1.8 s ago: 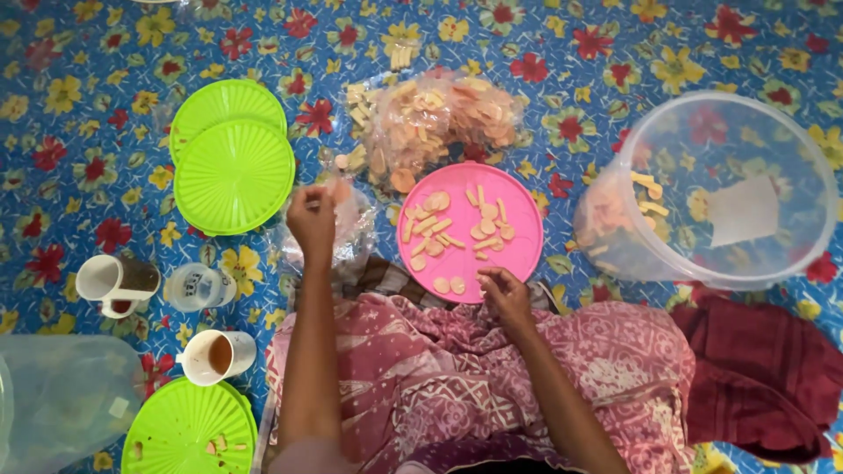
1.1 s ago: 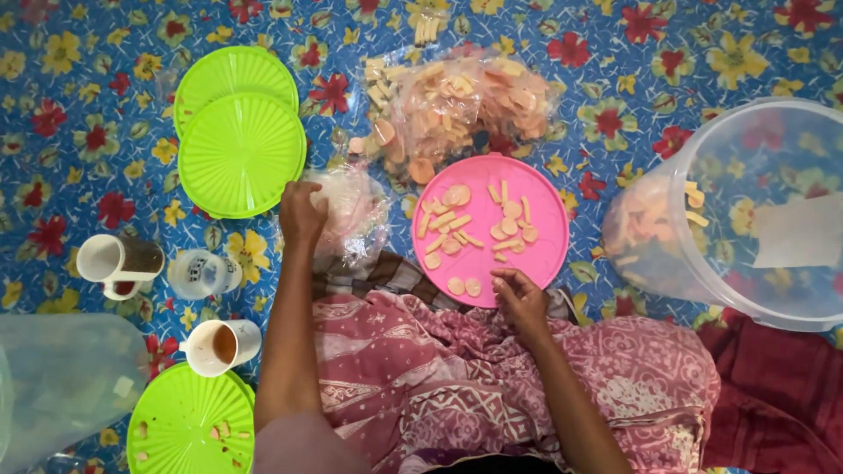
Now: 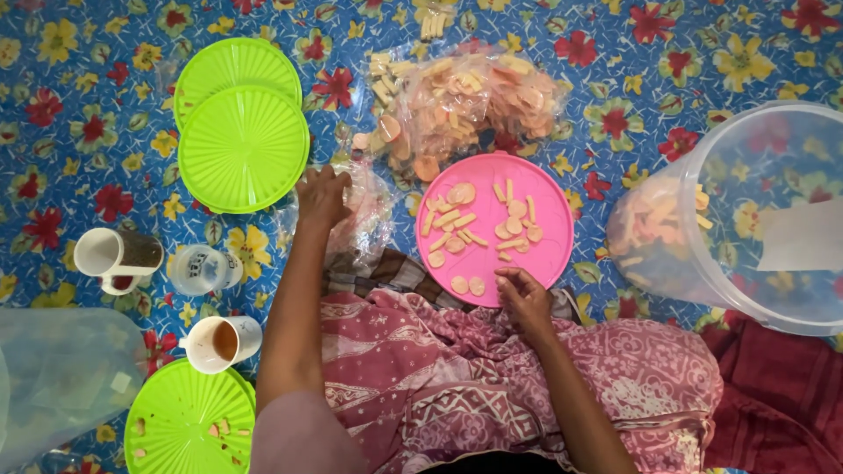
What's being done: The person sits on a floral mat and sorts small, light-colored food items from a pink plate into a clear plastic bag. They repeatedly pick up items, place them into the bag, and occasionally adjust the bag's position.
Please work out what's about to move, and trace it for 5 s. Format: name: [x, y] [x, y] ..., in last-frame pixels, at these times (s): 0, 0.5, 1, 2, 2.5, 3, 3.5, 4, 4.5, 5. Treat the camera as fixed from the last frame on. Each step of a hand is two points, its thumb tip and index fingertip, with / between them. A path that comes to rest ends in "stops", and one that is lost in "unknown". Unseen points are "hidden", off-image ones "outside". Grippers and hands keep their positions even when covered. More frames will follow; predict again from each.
small clear plastic bag: hidden hidden hidden hidden hidden hidden hidden [335, 163] [459, 279] [482, 293]
left hand: [347, 213]/[347, 186] [339, 212]/[333, 199] [331, 224]/[324, 226] [297, 197]/[293, 197] [337, 234]/[333, 227] [365, 225]/[359, 213] [375, 217]/[374, 215] [329, 174]/[327, 174] [449, 281]/[451, 279] [472, 313]/[477, 291]
right hand: [500, 279]/[497, 270] [498, 279]/[497, 270] [497, 280]/[497, 271] [496, 282]/[495, 272] [497, 281]/[496, 271] [496, 280]/[495, 270] [494, 280]/[493, 270] [493, 281]/[492, 271] [505, 282]/[499, 274] [498, 296]/[500, 289]

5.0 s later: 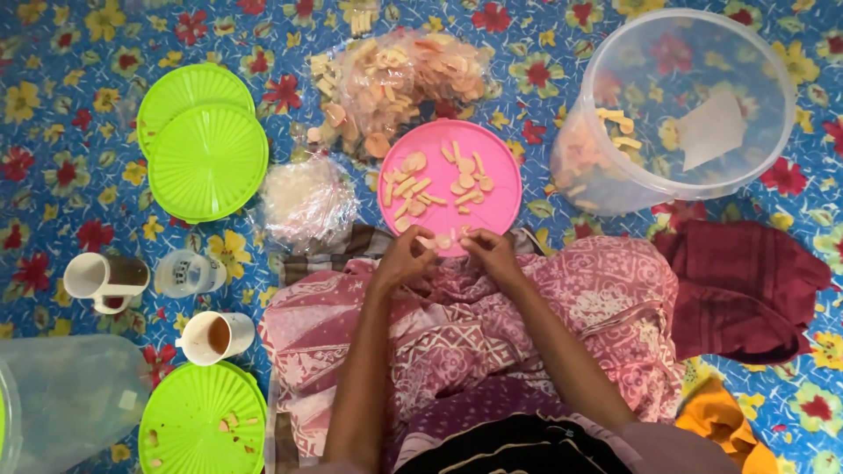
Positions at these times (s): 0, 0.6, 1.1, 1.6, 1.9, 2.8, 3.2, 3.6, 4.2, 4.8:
small clear plastic bag: [444, 242] [448, 229] [451, 231] [448, 233] [449, 236] [451, 232] [459, 239] stops
left hand: [437, 259]/[438, 240] [423, 233]/[417, 212] [441, 235]/[433, 229] [440, 236]/[435, 228] [435, 237]/[435, 233] [438, 237]/[435, 225] [459, 242]/[459, 236] [460, 242]/[457, 237] [453, 237]/[454, 233] [461, 244]/[459, 238]
right hand: [460, 243]/[462, 238] [468, 234]/[469, 234] [471, 225]/[474, 224] [453, 232]/[454, 233] [456, 240]/[458, 241] [466, 239]/[466, 236] [461, 242]/[462, 241] [457, 246]/[458, 243] [453, 240]/[456, 238] [458, 249]/[458, 242]

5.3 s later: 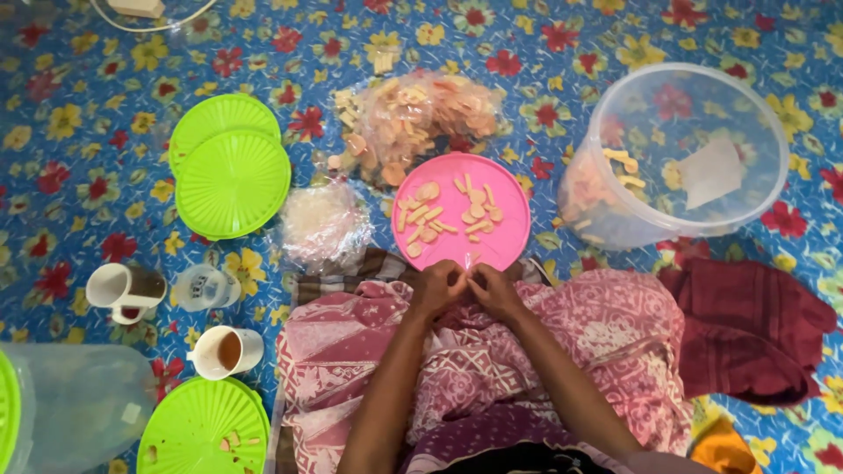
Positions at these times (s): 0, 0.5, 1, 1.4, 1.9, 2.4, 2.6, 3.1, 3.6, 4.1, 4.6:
small clear plastic bag: [466, 267] [466, 267] [466, 272] [452, 257] [460, 260] [465, 258] [464, 259] [463, 257] [453, 250] [451, 249] [464, 260]
handful of pale snack pieces: [474, 215] [474, 215] [474, 215] [474, 215] [474, 215] [474, 215] [474, 215] [474, 215] [477, 222] [479, 231] [477, 257]
left hand: [467, 276]/[463, 274] [459, 268]/[453, 270] [460, 270]/[455, 270] [450, 253]/[443, 239] [434, 252]/[435, 231] [460, 266]/[459, 248] [467, 271]/[460, 245] [462, 261]/[459, 251] [451, 248]/[446, 239] [449, 245]/[445, 236] [457, 260]/[456, 249]
right hand: [465, 280]/[467, 276] [473, 269]/[475, 267] [476, 268]/[463, 266] [470, 269]/[463, 262] [478, 268]/[468, 262] [481, 269]/[472, 259] [476, 270]/[468, 259] [471, 267]/[466, 261] [468, 232]/[462, 211] [474, 231]/[474, 224] [472, 257]/[479, 248]

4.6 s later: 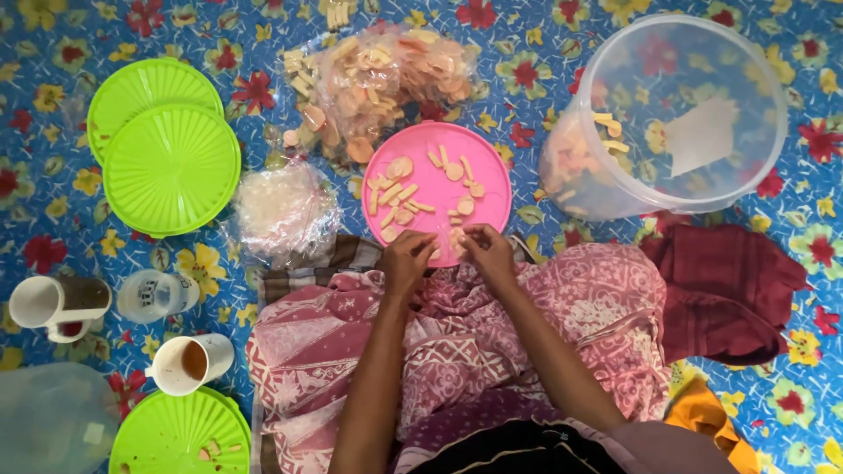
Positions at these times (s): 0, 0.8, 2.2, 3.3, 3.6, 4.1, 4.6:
small clear plastic bag: [445, 244] [445, 245] [435, 236] [442, 241] [442, 241] [438, 238] [430, 233]
handful of pale snack pieces: [458, 238] [453, 245] [428, 235] [440, 241] [439, 241] [432, 237] [425, 231]
left hand: [438, 245]/[436, 233] [446, 256]/[442, 236] [439, 242]/[435, 225] [442, 250]/[440, 230] [444, 252]/[440, 227] [446, 247]/[433, 215] [439, 237]/[423, 205]
right hand: [454, 239]/[461, 229] [451, 256]/[455, 240] [460, 216]/[461, 200] [455, 248]/[458, 234] [454, 248]/[461, 228] [452, 252]/[459, 230] [479, 206]/[474, 191]

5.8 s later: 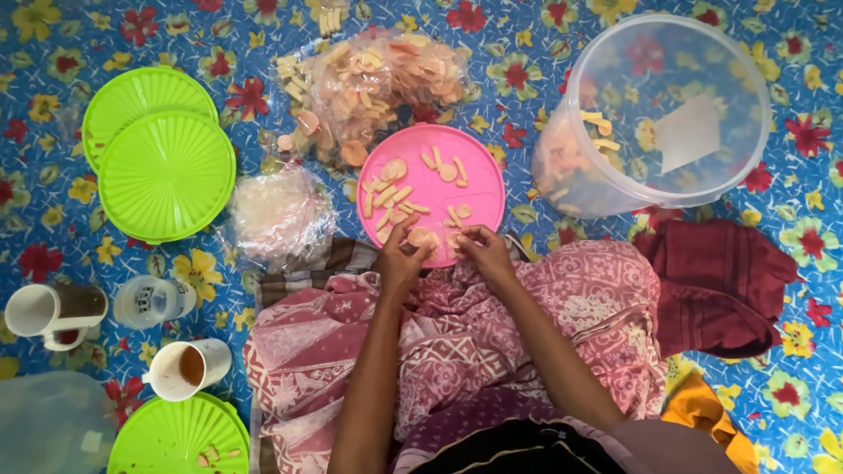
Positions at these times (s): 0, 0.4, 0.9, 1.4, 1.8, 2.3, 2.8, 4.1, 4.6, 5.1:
small clear plastic bag: [429, 241] [431, 245] [430, 244] [429, 244] [428, 244] [432, 246] [429, 252] [427, 251] [394, 221] [278, 101]
handful of pale snack pieces: [423, 238] [425, 243] [425, 243] [422, 242] [424, 244] hidden hidden [423, 253] [396, 217] hidden
left hand: [435, 244]/[417, 215] [433, 248]/[417, 218] [435, 250]/[417, 216] [430, 232]/[417, 211] [425, 237]/[418, 217] [433, 241]/[429, 234] [428, 243]/[423, 241] [421, 238]/[417, 235] [385, 226]/[380, 227] [277, 103]/[269, 109]
right hand: [457, 239]/[460, 232] [455, 244]/[459, 235] [449, 251]/[453, 238] [449, 246]/[455, 227] [450, 244]/[451, 222] [441, 251]/[444, 227] [442, 253]/[445, 248] [450, 243]/[453, 240] stops

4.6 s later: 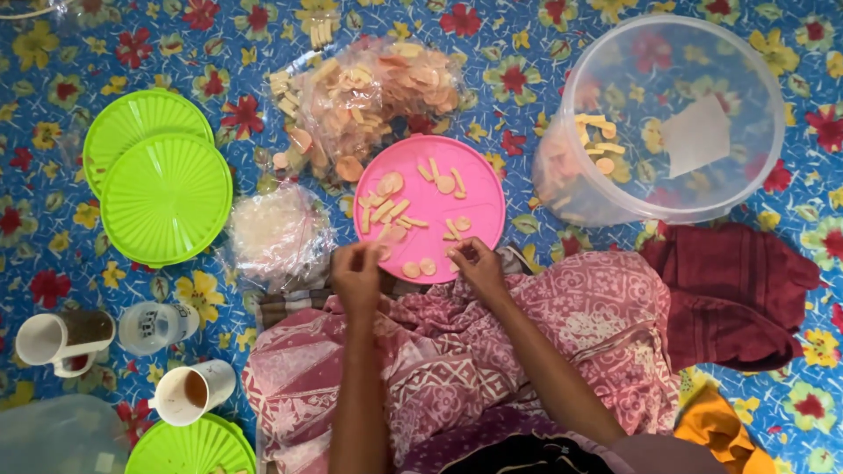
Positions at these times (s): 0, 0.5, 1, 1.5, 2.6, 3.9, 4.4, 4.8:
small clear plastic bag: [386, 242] [264, 126] hidden hidden hidden hidden hidden hidden
larger clear plastic bag: hidden hidden hidden hidden [286, 235] [280, 235] [351, 250] [416, 259]
left hand: [377, 248]/[372, 250] [264, 128]/[255, 135] [253, 208]/[251, 199] [279, 252]/[272, 244] [266, 225]/[230, 204] [244, 236]/[237, 240] [297, 250]/[288, 252] [372, 250]/[362, 248]
right hand: [447, 252]/[454, 250] [446, 254]/[451, 251] [444, 256]/[449, 253] [446, 259]/[451, 256] [440, 260]/[446, 258] [439, 265]/[447, 262] [446, 265]/[443, 257] [443, 275]/[445, 252]

